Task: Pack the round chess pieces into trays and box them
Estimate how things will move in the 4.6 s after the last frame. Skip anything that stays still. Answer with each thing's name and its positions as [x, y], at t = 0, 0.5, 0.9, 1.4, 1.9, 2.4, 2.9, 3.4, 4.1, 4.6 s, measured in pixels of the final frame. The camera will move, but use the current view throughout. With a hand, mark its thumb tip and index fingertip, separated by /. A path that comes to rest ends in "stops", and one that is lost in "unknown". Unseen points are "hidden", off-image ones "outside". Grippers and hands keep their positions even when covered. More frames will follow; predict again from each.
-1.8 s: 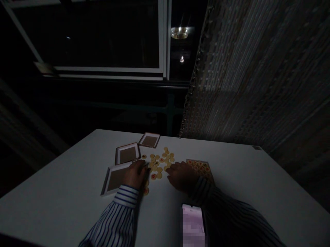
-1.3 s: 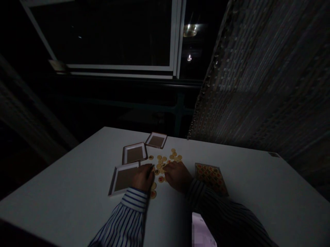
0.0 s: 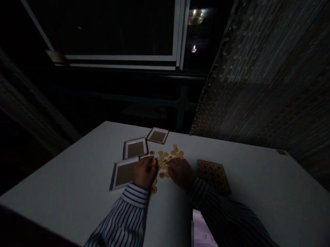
round wooden chess piece with red character: [153, 162] [151, 161] [157, 164] [168, 167] [182, 168] [190, 166] [197, 177] hidden hidden hidden
round wooden chess piece: [167, 161] [171, 159] [188, 157] [200, 161] hidden hidden hidden hidden hidden hidden
left hand: [154, 164]/[154, 158] [152, 163]/[151, 157] [159, 165]/[157, 160] [172, 168]/[169, 164] [186, 169]/[184, 166] [194, 167]/[192, 163] [204, 177]/[205, 174] [205, 178]/[207, 176] [208, 179]/[207, 176] [209, 182]/[208, 176]
right hand: [170, 168]/[166, 164] [176, 163]/[171, 159] [191, 162]/[186, 157] [203, 166]/[197, 162] [213, 171]/[207, 167] [218, 176]/[213, 173] [217, 181]/[213, 179] stops

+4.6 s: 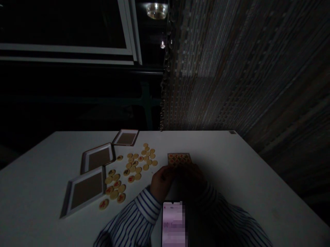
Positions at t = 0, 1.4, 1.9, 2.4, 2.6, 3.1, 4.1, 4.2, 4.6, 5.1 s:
right hand: [180, 173]/[177, 169] [189, 152]/[188, 148] [189, 156]/[188, 153] [189, 156]/[187, 154] [188, 156]/[187, 154] [189, 156]/[187, 154] [193, 160]/[190, 157] [193, 162]/[191, 159] [191, 162]/[189, 161] [191, 165]/[188, 162]

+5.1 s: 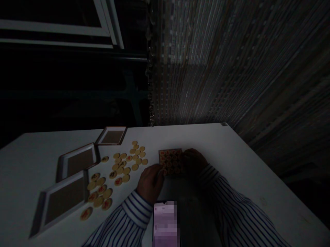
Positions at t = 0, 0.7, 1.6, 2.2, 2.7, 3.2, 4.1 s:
right hand: [183, 160]/[181, 158] [185, 163]/[183, 161] [185, 164]/[183, 161] [187, 169]/[185, 168] [185, 172]/[180, 161] [185, 171]/[180, 159] [183, 168]/[180, 161]

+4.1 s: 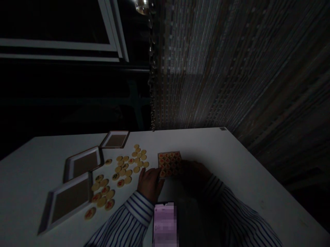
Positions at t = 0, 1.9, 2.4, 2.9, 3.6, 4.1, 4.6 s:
left hand: [161, 179]/[161, 170] [161, 179]/[162, 170] [161, 179]/[162, 170] [161, 179]/[161, 169] [134, 176]/[133, 165] [89, 148]/[89, 143] [96, 142]/[97, 139]

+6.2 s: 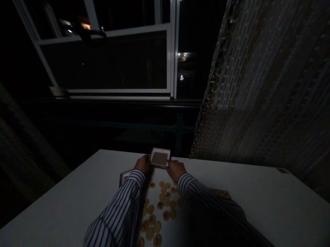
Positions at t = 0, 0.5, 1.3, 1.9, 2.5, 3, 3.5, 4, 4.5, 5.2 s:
square chess box lid with printed top: [160, 158] [163, 152] [178, 152] [198, 165] [214, 183] [217, 188] [221, 194] [223, 199] [222, 204] [223, 207]
left hand: [149, 160]/[151, 156] [151, 158]/[152, 153] [164, 163]/[162, 155] [185, 175]/[181, 165] [199, 192]/[195, 181] [203, 199]/[199, 189] [204, 202]/[200, 191] [205, 204]/[200, 190] [210, 213]/[203, 194] [208, 213]/[202, 199]
right hand: [168, 168]/[166, 162] [174, 164]/[171, 152] [194, 170]/[191, 156] [222, 187]/[214, 169] [241, 211]/[234, 188] [243, 217]/[236, 196] [249, 219]/[241, 205] [255, 223]/[244, 208] [250, 224]/[238, 205] [253, 227]/[244, 205]

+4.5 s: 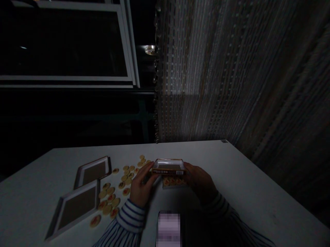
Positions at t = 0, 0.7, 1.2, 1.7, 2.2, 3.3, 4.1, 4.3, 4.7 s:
left hand: [157, 175]/[154, 163] [154, 175]/[152, 166] [151, 173]/[149, 165] [152, 173]/[148, 167] [153, 172]/[152, 170] [166, 180]/[156, 166] [163, 178]/[157, 167] [163, 177]/[155, 166] [164, 177]/[156, 168]
right hand: [185, 174]/[180, 165] [185, 175]/[181, 163] [188, 173]/[187, 160] [187, 174]/[186, 160] [186, 174]/[184, 163] [189, 168]/[187, 164] [189, 169]/[185, 165] [188, 169]/[185, 164] [184, 171]/[183, 164]

